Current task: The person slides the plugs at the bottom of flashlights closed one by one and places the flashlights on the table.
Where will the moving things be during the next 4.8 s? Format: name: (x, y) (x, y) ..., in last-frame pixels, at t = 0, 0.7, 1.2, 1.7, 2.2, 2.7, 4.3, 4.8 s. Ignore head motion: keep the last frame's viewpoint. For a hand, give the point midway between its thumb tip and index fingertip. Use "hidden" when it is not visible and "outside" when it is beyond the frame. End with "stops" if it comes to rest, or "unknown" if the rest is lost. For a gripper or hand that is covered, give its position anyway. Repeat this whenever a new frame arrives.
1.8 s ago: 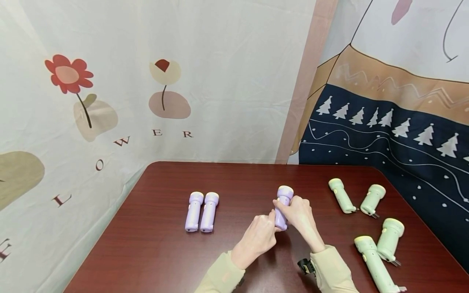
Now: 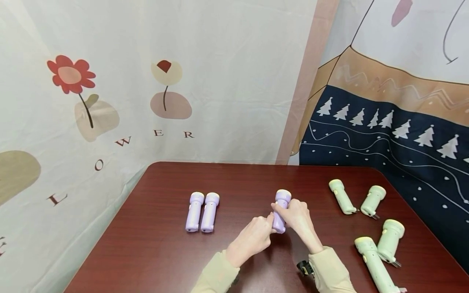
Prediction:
purple flashlight: (281, 212) (277, 214) (266, 214) (238, 215) (227, 214) stops
left hand: (267, 225) (208, 208) (202, 210) (204, 210) (208, 209) (207, 208) (204, 210) (201, 209)
right hand: (273, 209) (269, 213) (257, 213) (228, 213) (217, 214) (217, 211) (331, 188) (333, 199)

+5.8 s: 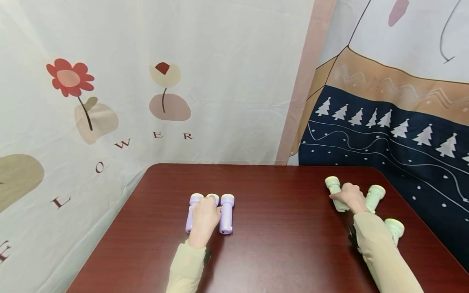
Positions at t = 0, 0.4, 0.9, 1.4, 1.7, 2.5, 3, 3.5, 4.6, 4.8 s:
green flashlight: (336, 195) (324, 191) (304, 192) (289, 194) (282, 196) (277, 198) stops
left hand: (210, 208) (221, 201) (241, 201) (257, 206) (265, 209) (270, 213) (269, 216) (268, 214) (266, 217) (266, 218)
right hand: (331, 198) (317, 195) (298, 193) (282, 195) (276, 197) (270, 200) stops

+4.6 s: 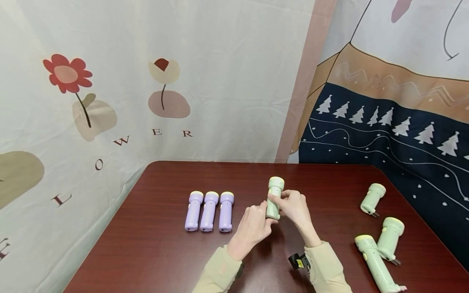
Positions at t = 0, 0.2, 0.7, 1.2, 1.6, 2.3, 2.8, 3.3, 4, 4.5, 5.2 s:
green flashlight: (274, 198) (275, 199) (275, 199) (275, 201) (275, 202) (275, 203) (274, 204) (272, 204) (265, 207) (254, 211) (244, 212)
left hand: (265, 215) (265, 216) (264, 217) (263, 217) (264, 219) (263, 218) (262, 221) (242, 210) (221, 211) stops
right hand: (267, 198) (267, 198) (267, 199) (268, 200) (268, 201) (268, 202) (266, 204) (264, 203) (257, 207) (246, 212) (236, 215)

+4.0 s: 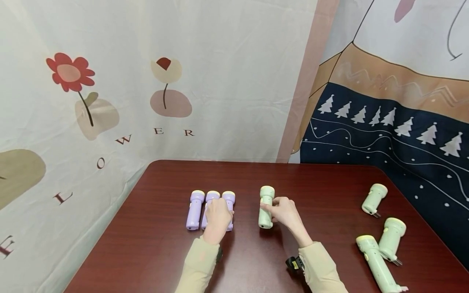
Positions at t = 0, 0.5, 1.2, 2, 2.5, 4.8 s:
green flashlight: (266, 207) (255, 211) (245, 211) stops
right hand: (258, 207) (246, 211) (237, 214) (238, 213) (255, 212) (364, 256)

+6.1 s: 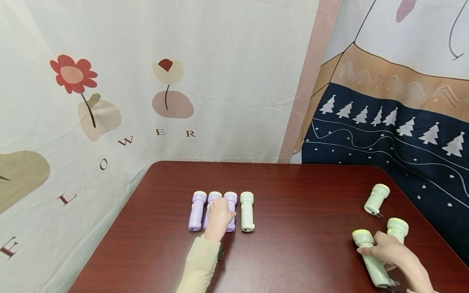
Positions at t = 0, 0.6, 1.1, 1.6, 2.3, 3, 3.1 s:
green flashlight: (372, 259) (352, 234) (339, 225) (324, 216) (299, 207) (292, 207) (292, 207)
left hand: (224, 212) (224, 212) (225, 212) (226, 209) (265, 210) (285, 221) (285, 221)
right hand: (359, 250) (345, 229) (331, 219) (317, 210) (293, 200) (288, 200) (287, 200)

